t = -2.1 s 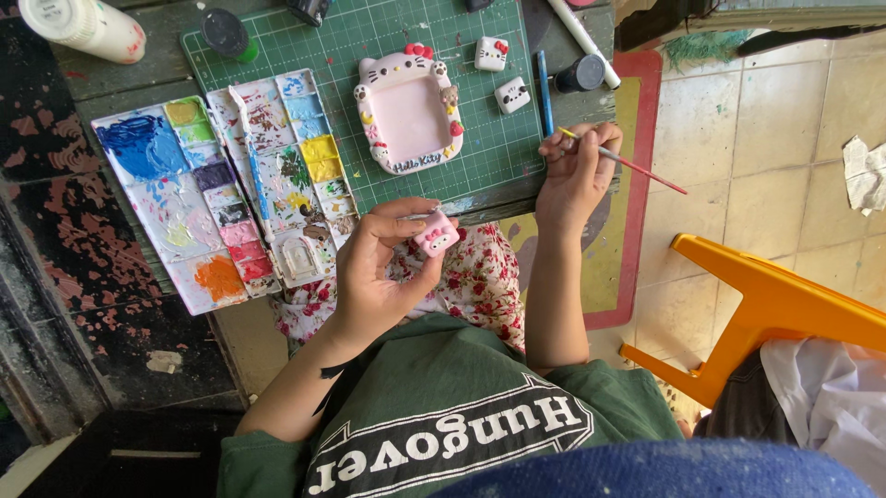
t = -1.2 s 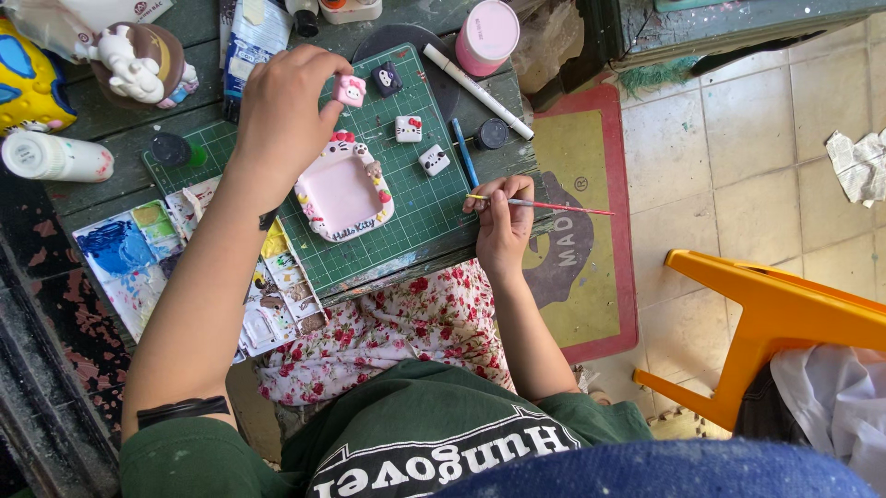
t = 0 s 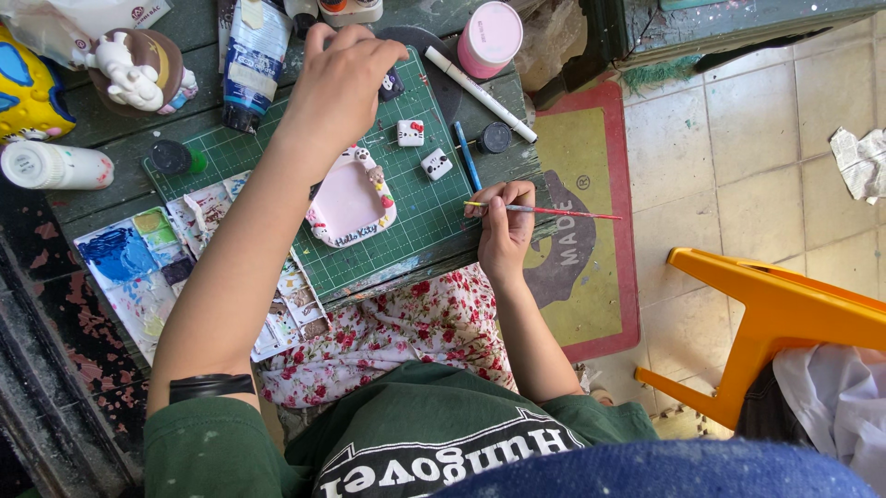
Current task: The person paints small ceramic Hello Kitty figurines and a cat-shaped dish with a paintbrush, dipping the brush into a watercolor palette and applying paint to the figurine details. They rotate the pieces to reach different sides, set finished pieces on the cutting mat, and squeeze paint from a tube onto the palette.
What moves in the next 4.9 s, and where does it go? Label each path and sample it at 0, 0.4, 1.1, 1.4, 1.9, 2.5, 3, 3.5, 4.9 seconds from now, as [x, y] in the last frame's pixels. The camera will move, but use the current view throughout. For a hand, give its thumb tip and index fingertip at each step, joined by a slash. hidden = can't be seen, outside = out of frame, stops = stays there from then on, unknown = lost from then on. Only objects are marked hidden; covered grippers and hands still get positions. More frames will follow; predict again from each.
red-handled paintbrush: [543, 210] [544, 210] [537, 215] [532, 221] [516, 234] [495, 254] [551, 250] [561, 266] [519, 245]
left hand: [384, 76]/[406, 49] [401, 100]/[409, 45] [351, 163]/[354, 157] [282, 257]/[266, 260] [200, 306]/[198, 306] [97, 353]/[107, 355] [147, 343]/[127, 364] [326, 351]/[306, 357] [332, 267]/[253, 182]
right hand: [495, 188]/[504, 190] [494, 184]/[505, 187] [490, 188]/[499, 193] [488, 191]/[496, 194] [472, 197]/[482, 199] [450, 207]/[460, 212] [497, 214]/[512, 217] [511, 222]/[522, 224] [480, 209]/[486, 214]

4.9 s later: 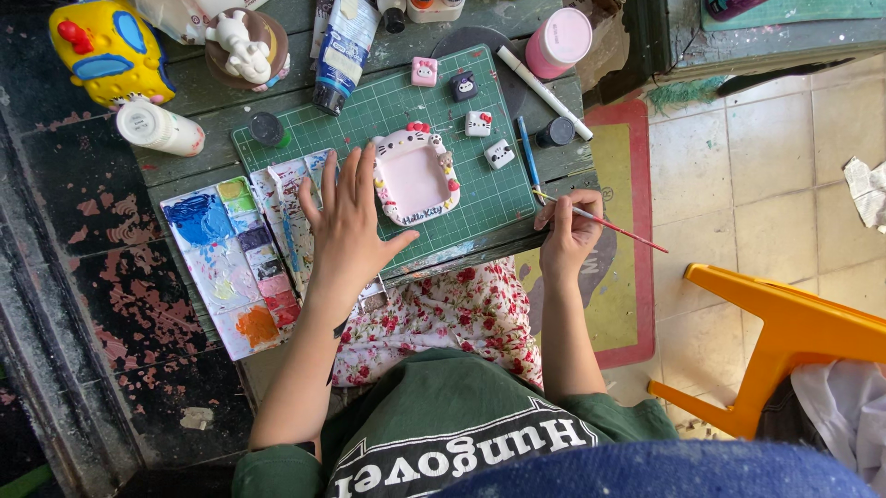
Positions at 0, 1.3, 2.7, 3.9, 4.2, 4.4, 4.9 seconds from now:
red-handled paintbrush: [599, 220] [602, 225] [521, 180] [512, 177] stops
Hello Kitty ceramic dish: [414, 176] [427, 184] [430, 195] stops
left hand: [416, 235]/[366, 147] [413, 236]/[416, 174] [421, 244]/[412, 207] stops
right hand: [565, 185]/[568, 191] [563, 188]/[566, 193] [474, 175]/[486, 172] [463, 174]/[478, 171] stops

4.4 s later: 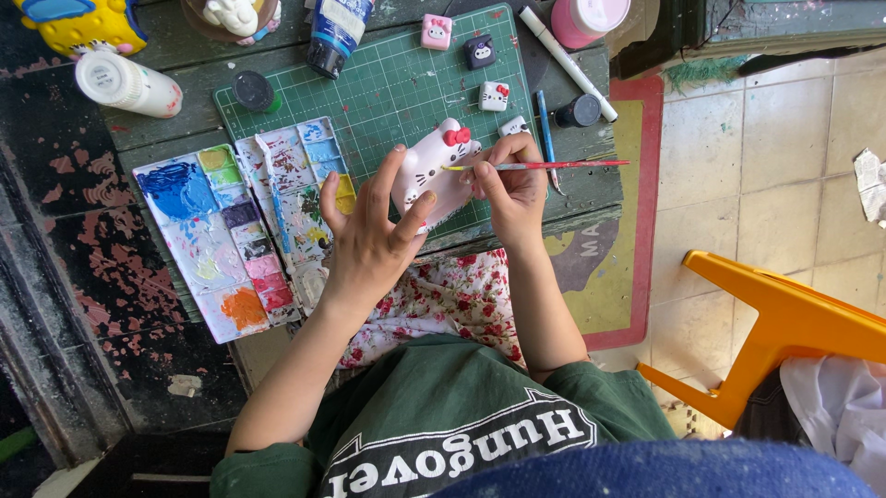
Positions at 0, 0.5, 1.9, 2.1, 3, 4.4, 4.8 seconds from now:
red-handled paintbrush: [536, 165] [535, 165] [558, 219] [550, 247] [644, 201] hidden hidden
Hello Kitty ceramic dish: [438, 177] [437, 177] [448, 199] [454, 214] stops
left hand: [425, 223]/[429, 194] [427, 227]/[428, 194] [451, 252]/[413, 158] [452, 273]/[423, 175] [202, 278]/[198, 285] [91, 295]/[84, 291] [507, 348]/[511, 255]
right hand: [478, 160]/[496, 157] [478, 159]/[494, 156] [522, 224]/[530, 222] [503, 253]/[514, 250] [589, 171]/[596, 174] outside [523, 280]/[460, 218]

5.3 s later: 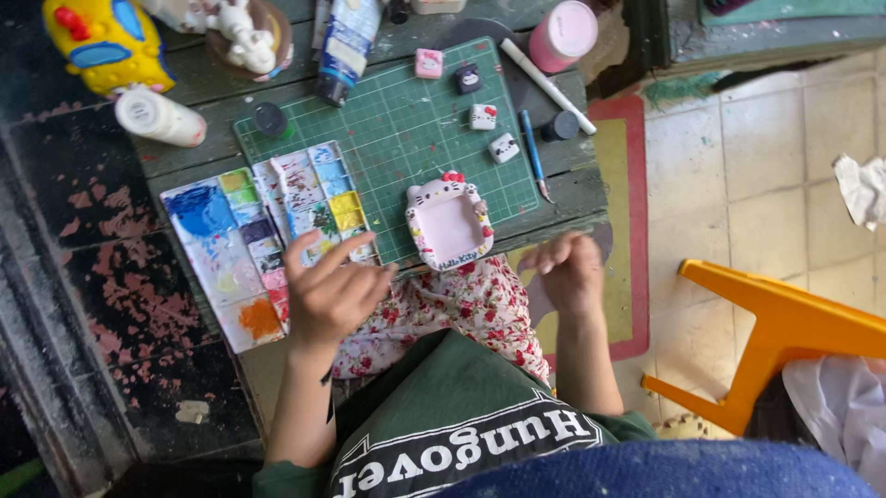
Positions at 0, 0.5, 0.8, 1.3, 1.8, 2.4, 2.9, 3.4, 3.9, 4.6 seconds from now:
brown Mont Marte paint tube with teal band: [319, 5] [319, 5] [319, 5] [319, 5] [319, 5] [319, 5] outside outside [440, 185] [488, 177]
left hand: [390, 266]/[382, 271] [216, 312]/[211, 320] [254, 301]/[245, 307] [301, 291]/[302, 271] [288, 276]/[291, 259] [236, 230]/[232, 218] [221, 240]/[214, 228] [234, 265]/[221, 255] [336, 282]/[312, 247] [297, 277]/[285, 262]
right hand: [578, 239]/[550, 248] [520, 214]/[510, 204] [533, 222]/[538, 203] [534, 213]/[540, 195] [524, 184]/[529, 171] outside outside outside [375, 241]/[367, 218] [424, 212]/[418, 193]

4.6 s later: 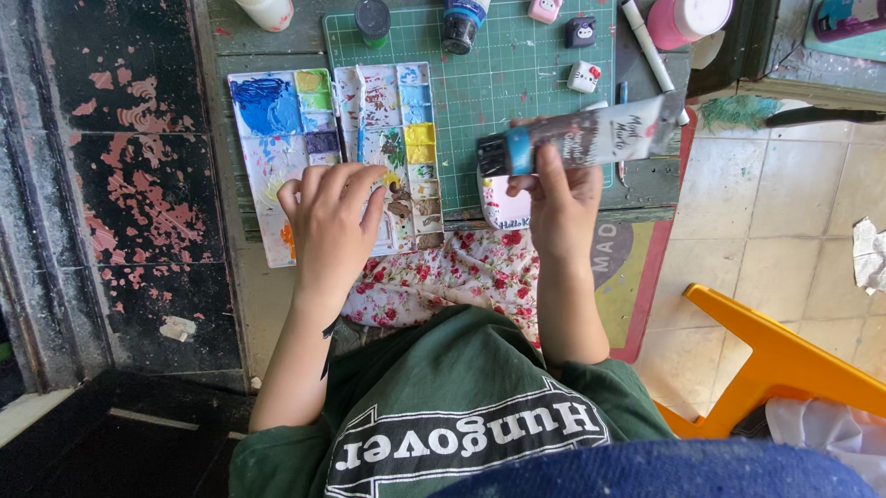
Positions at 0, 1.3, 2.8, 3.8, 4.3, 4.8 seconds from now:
brown Mont Marte paint tube with teal band: [579, 140] [642, 185] [640, 190] [636, 192] [524, 205] [486, 172]
left hand: [384, 190]/[379, 170] [423, 202]/[420, 189] [416, 196]/[413, 186] [425, 208]/[433, 183] [470, 247]/[450, 202] [443, 238]/[403, 187]
right hand: [547, 147]/[543, 126] [613, 185]/[614, 163] [610, 189]/[613, 164] [605, 190]/[609, 166] [493, 220]/[492, 190] [460, 187]/[456, 159]

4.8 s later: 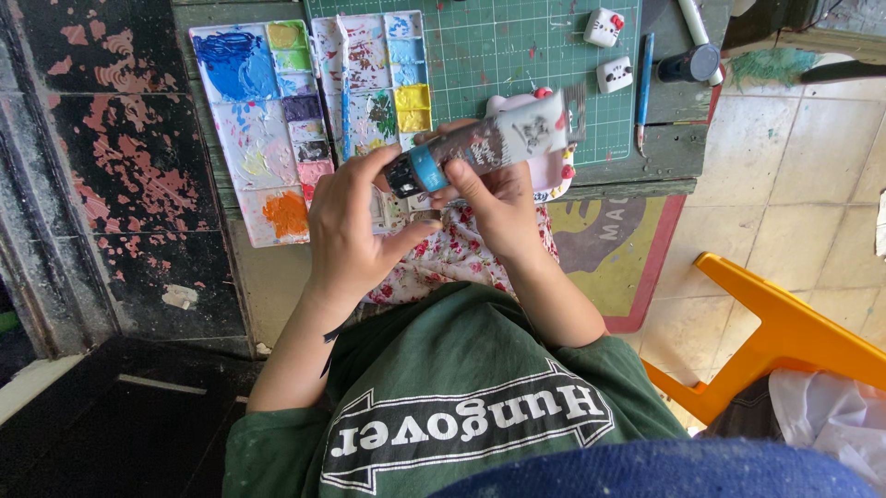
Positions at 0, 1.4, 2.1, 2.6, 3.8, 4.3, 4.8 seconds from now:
brown Mont Marte paint tube with teal band: [485, 144] [721, 184] [654, 158] [695, 173] [675, 148] stops
left hand: [432, 224]/[385, 165] [444, 228]/[455, 205] [450, 226]/[463, 206] [451, 220]/[462, 206] [443, 229]/[453, 211] [443, 222]/[455, 202] [444, 221]/[456, 203]
right hand: [453, 163]/[449, 129] [698, 188]/[706, 169] [640, 169]/[645, 160] [689, 175]/[689, 167] [481, 242]/[490, 236] [444, 219]/[456, 199] [450, 215]/[452, 200]

